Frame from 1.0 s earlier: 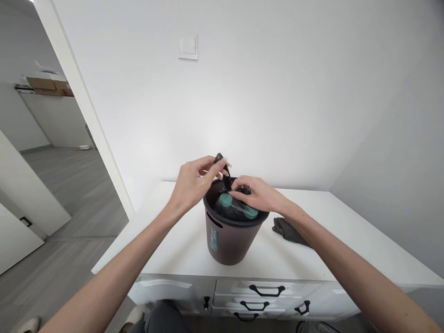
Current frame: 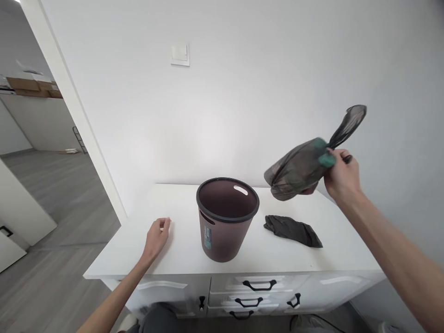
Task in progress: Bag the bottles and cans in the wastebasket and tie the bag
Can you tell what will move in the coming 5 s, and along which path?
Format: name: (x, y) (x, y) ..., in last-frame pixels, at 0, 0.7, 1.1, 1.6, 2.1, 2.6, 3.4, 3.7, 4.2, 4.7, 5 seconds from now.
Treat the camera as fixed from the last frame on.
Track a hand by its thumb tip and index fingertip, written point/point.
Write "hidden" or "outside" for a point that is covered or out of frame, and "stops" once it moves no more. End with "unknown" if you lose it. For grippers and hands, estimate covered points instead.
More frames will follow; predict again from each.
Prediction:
translucent black trash bag: (300, 168) (289, 197) (286, 199) (282, 200) stops
black plastic bin liner: (293, 230) (293, 230) (293, 230) (293, 230) (287, 232) (280, 230) (277, 229) (276, 228) stops
left hand: (170, 219)/(171, 222) (172, 232)/(173, 236) stops
right hand: (329, 147)/(327, 161) (271, 195)/(272, 197) (266, 200)/(267, 201) (273, 231)/(284, 223) (269, 240)/(277, 229) (266, 242)/(269, 230) (268, 242)/(266, 231) stops

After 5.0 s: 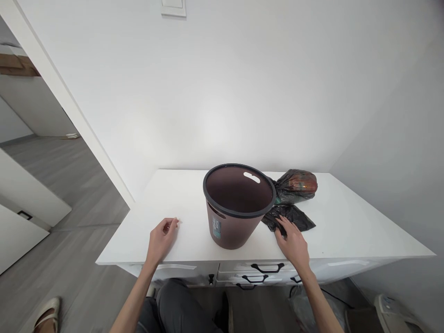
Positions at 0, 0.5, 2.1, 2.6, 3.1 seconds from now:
black plastic bin liner: (289, 217) (284, 223) (234, 287) (227, 296) (236, 324)
left hand: (178, 220)/(178, 224) (177, 220)/(178, 225) (189, 265)/(206, 249) (199, 289)/(208, 297) (230, 312)/(238, 320)
right hand: (278, 229)/(276, 218) (278, 235)/(273, 226) (256, 282)/(246, 284) (267, 281)/(254, 273) (277, 290)/(259, 291)

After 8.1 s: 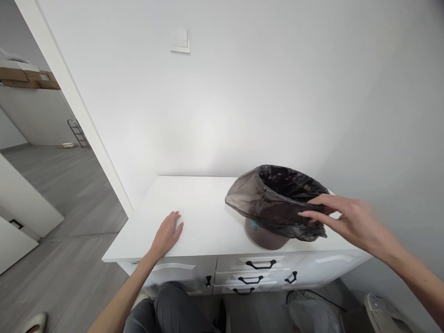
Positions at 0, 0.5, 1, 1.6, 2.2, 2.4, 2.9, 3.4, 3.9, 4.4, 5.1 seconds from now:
brown plastic wastebasket: (272, 227) (318, 228) stops
translucent black trash bag: hidden (270, 195) (270, 195) (271, 193) (261, 193) (257, 195) (254, 201) (257, 202) (248, 195) (205, 207) (211, 217)
black plastic bin liner: (279, 201) (325, 205) (332, 205) (332, 205) (326, 205) (322, 207) (319, 211) stops
left hand: (183, 224)/(182, 218) (182, 225)/(182, 218) (183, 225)/(182, 219) (184, 225)/(182, 218) (183, 225)/(183, 218) (184, 225)/(183, 219) (184, 226)/(184, 220) (185, 226)/(184, 220) (184, 225)/(184, 219) (199, 224)/(201, 216) (200, 228)/(198, 220)
right hand: (305, 214)/(303, 213) (342, 215)/(346, 213) (299, 227)/(295, 211) (263, 205)/(264, 196) (251, 214)/(250, 207) (244, 220)/(242, 212) (248, 220)/(254, 207) (252, 224)/(256, 209) (233, 209)/(235, 203) (215, 228)/(215, 219) (230, 232)/(228, 226)

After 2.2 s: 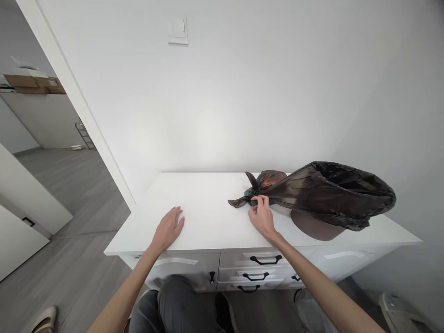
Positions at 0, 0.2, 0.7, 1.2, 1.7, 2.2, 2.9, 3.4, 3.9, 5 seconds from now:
translucent black trash bag: (264, 186) (259, 188) (256, 193) (259, 194) (250, 187) (205, 200) (210, 209) (215, 213) (218, 211) (220, 224)
left hand: (184, 219)/(183, 212) (184, 219)/(184, 213) (184, 220)/(184, 214) (185, 220)/(185, 214) (185, 219)/(185, 213) (199, 217)/(201, 209) (199, 220)/(198, 212) (196, 220)/(196, 206) (204, 223)/(207, 216) (216, 250)/(223, 249)
right hand: (254, 207)/(253, 200) (246, 213)/(244, 205) (250, 213)/(256, 200) (254, 217)/(258, 202) (234, 202)/(236, 196) (215, 221)/(216, 212) (230, 224)/(228, 219) (233, 229)/(231, 232) (232, 234)/(230, 226) (257, 217)/(247, 214)

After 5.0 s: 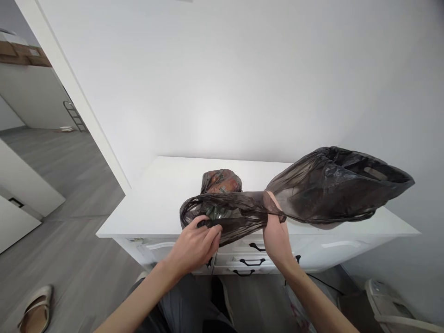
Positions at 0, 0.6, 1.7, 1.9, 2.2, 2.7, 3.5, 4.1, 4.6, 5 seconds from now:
translucent black trash bag: (222, 207) (210, 210) (201, 209) (200, 210) (199, 209) (204, 205) (205, 206) (195, 212) stops
clear bottle with teal cap: hidden (199, 215) (137, 170) (153, 160) (158, 167) stops
clear bottle with teal cap: hidden (211, 215) (211, 215) (211, 215) (211, 215) (211, 215) (214, 212) (146, 181) (130, 175) (137, 171)
left hand: (216, 235)/(223, 234) (197, 220)/(189, 213) (113, 166)/(104, 183) (139, 145)/(130, 156) (157, 153)/(143, 160) (186, 199)/(179, 207) (204, 214)/(217, 210) (117, 180)/(111, 172) (120, 162)/(110, 159) (132, 167)/(114, 157)
right hand: (265, 200)/(252, 197) (242, 203)/(235, 202) (234, 198)/(229, 202) (235, 199)/(230, 204) (234, 197)/(231, 205) (234, 197)/(230, 203) (235, 195)/(229, 197) stops

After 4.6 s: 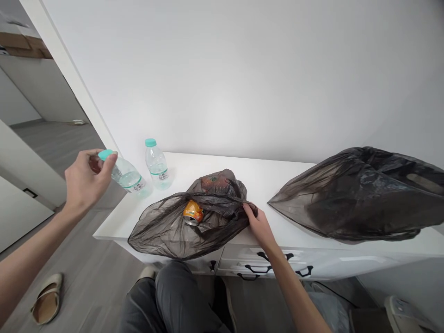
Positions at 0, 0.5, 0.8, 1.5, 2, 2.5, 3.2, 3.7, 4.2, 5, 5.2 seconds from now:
translucent black trash bag: (198, 217) (198, 217) (206, 213) (200, 217) (198, 219) (201, 221) (203, 211) (209, 217) (200, 220) stops
orange soda can: (193, 212) (193, 212) (195, 213) (148, 210) (120, 203) (125, 196) stops
orange soda can: (215, 183) (215, 183) (215, 183) (215, 183) (215, 183) (215, 183) (220, 182) (203, 215) (192, 194) (179, 169) (173, 160)
left hand: (115, 159)/(105, 155) (127, 165)/(107, 154) (207, 216)/(193, 199) (154, 214)/(138, 198) (129, 192)/(113, 199) (185, 223)/(193, 220) (211, 192)/(213, 187) (204, 215)/(201, 205) unknown
right hand: (244, 203)/(237, 204) (243, 203)/(236, 203) (243, 203)/(236, 203) (242, 204)/(235, 206) (241, 205)/(235, 206) (240, 207)/(236, 213) (243, 206)/(238, 210) (250, 200)/(246, 215) stops

